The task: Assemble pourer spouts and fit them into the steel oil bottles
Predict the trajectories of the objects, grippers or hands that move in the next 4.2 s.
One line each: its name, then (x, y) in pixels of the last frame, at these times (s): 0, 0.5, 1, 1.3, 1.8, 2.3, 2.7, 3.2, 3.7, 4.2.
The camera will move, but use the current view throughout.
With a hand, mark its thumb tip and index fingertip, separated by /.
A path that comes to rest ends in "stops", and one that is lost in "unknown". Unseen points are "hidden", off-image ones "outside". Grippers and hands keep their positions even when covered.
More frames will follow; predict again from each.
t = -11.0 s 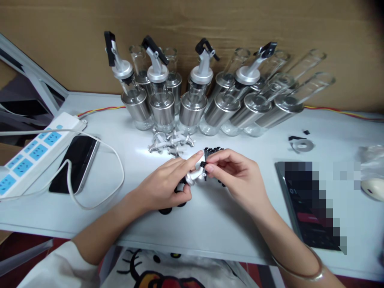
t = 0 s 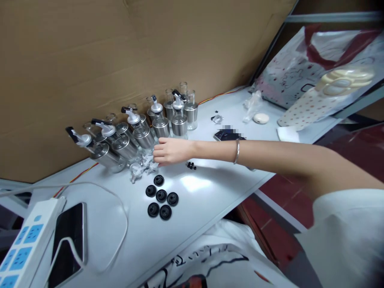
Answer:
silver pourer spout body: hidden hidden (165, 157) (169, 169) (173, 172) (172, 181) stops
small black nozzle cap: hidden hidden hidden hidden (184, 152) (184, 152) (184, 152) (184, 152) (181, 153) (174, 166)
right hand: (157, 165)/(160, 159) (156, 162)/(158, 164) (172, 158)/(177, 162) (173, 172)/(180, 177) (176, 185)/(186, 187) (184, 187)/(187, 194) (193, 160)/(190, 161) (191, 151)/(188, 150) (182, 154)/(182, 154) (176, 167)/(174, 164)

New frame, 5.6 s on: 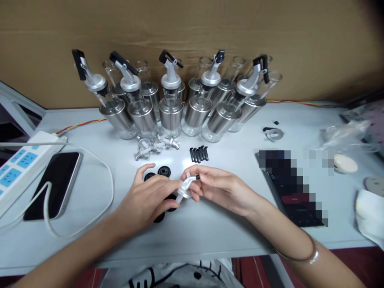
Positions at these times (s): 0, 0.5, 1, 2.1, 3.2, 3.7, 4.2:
silver pourer spout body: (185, 189) (198, 174) (190, 181) (198, 192) (194, 177) (186, 179) (186, 181)
black ribbed rubber stopper: (164, 171) (164, 171) (164, 174) (173, 178) (176, 187) (178, 191) (178, 193)
small black nozzle cap: (197, 177) (212, 165) (204, 171) (208, 178) (212, 168) (204, 172) (204, 172)
left hand: (178, 200)/(182, 187) (161, 176)/(165, 169) (160, 175)/(165, 174) (164, 184)/(167, 182) (170, 192)/(170, 191) (168, 193)/(171, 194) (168, 195)/(171, 195)
right hand: (199, 176)/(185, 177) (210, 162)/(197, 165) (201, 167)/(191, 170) (209, 176)/(195, 182) (211, 165)/(199, 166) (204, 169)/(193, 169) (202, 171)/(192, 170)

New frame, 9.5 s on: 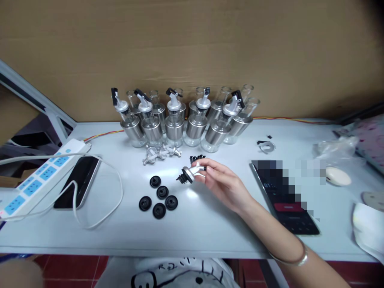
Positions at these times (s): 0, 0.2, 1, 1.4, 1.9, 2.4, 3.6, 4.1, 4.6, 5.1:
silver pourer spout body: (191, 172) (188, 172) (179, 174) (183, 176) (182, 179) (182, 184) (183, 186) (184, 175) (180, 181) (178, 183)
black ribbed rubber stopper: (183, 177) (181, 176) (181, 180) (184, 184) (184, 187) (183, 190) (184, 192) (182, 184) (180, 189) (176, 191)
small black nozzle cap: (205, 168) (202, 168) hidden hidden hidden hidden hidden (186, 163) hidden hidden
right hand: (204, 167)/(196, 166) (202, 168)/(195, 166) (189, 184)/(187, 172) (189, 190)/(185, 177) (189, 190)/(184, 176) (188, 199)/(177, 184) (190, 200)/(182, 191) (188, 184)/(185, 179) (206, 164)/(203, 166) (210, 166)/(209, 170)

